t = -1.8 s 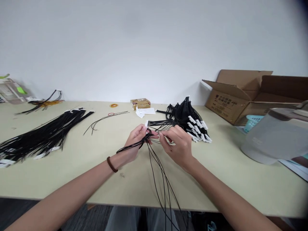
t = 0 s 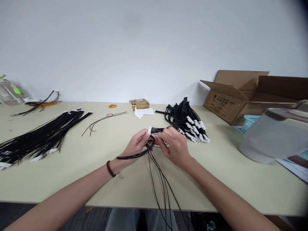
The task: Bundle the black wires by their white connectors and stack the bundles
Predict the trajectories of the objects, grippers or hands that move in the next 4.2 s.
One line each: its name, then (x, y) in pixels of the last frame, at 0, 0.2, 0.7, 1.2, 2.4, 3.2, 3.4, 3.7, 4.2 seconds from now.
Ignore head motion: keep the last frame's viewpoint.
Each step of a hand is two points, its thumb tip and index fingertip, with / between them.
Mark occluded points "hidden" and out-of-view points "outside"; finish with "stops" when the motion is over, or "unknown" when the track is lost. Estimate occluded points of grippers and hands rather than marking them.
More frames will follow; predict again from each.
black wire bundle with white connectors: (151, 139) (152, 139) (145, 134) (146, 137) (148, 137) (142, 134) (142, 133) (144, 132) (147, 135)
left hand: (152, 134)/(153, 142) (152, 135)/(151, 143) (146, 129)/(145, 131) (149, 131)/(147, 134) (147, 130)/(147, 132) (144, 130)/(144, 131) (145, 130)/(143, 132) (145, 128)/(146, 134) (147, 130)/(149, 135)
right hand: (158, 137)/(159, 143) (157, 138)/(159, 144) (171, 124)/(170, 125) (177, 121)/(177, 120) (153, 141)/(150, 142) (178, 119)/(174, 120) (197, 109)/(192, 111) (167, 129)/(162, 129) (160, 135)/(154, 131)

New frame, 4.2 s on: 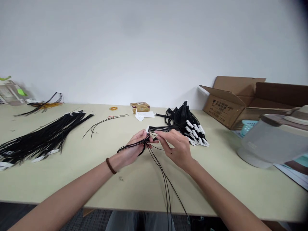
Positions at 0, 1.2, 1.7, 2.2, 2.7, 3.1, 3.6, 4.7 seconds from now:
left hand: (148, 133)/(150, 138) (152, 137)/(154, 143) (151, 135)/(153, 141) (145, 133)/(145, 132) (145, 132)/(146, 133) (146, 133)/(147, 133) (145, 130)/(146, 135) (147, 131)/(149, 136)
right hand: (161, 138)/(155, 134) (160, 141)/(154, 139) (159, 139)/(153, 134) (153, 145)/(147, 145) (152, 146)/(147, 144) (157, 138)/(151, 137) (184, 121)/(181, 116) (159, 141)/(161, 146)

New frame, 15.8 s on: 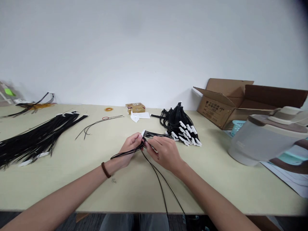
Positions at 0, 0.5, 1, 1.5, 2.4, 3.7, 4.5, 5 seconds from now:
left hand: (144, 136)/(141, 144) (144, 135)/(140, 144) (143, 135)/(142, 143) (143, 136)/(144, 144) (142, 135)/(145, 142) stops
right hand: (148, 143)/(152, 150) (148, 143)/(152, 149) (149, 142)/(152, 147) (150, 142)/(150, 143) (152, 141)/(150, 142) (153, 140)/(150, 143) (153, 139)/(150, 142) (155, 140)/(150, 139)

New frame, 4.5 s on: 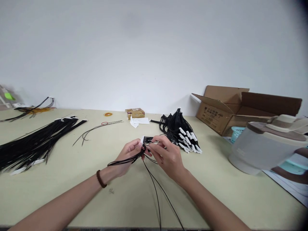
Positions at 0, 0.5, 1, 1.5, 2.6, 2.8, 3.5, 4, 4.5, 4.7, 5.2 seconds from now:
black wire bundle with white connectors: (143, 147) (144, 147) (144, 148) (144, 149) (143, 148) (144, 147) (137, 144) (136, 143) (139, 146) stops
left hand: (144, 143)/(147, 151) (143, 143)/(147, 151) (143, 144)/(146, 152) (144, 147)/(147, 153) (143, 143)/(146, 152) (144, 143)/(147, 152) (138, 139)/(138, 142) (137, 137)/(138, 141) (140, 139)/(141, 147) (140, 140)/(141, 147) (141, 141)/(141, 150)
right hand: (153, 147)/(150, 149) (154, 147)/(150, 147) (155, 146)/(151, 148) (156, 148)/(151, 148) (157, 148)/(150, 148) (156, 147)/(150, 147) (157, 143)/(153, 141) (160, 142)/(155, 136) (154, 142)/(149, 137) (151, 144)/(147, 138) (147, 151)/(146, 151)

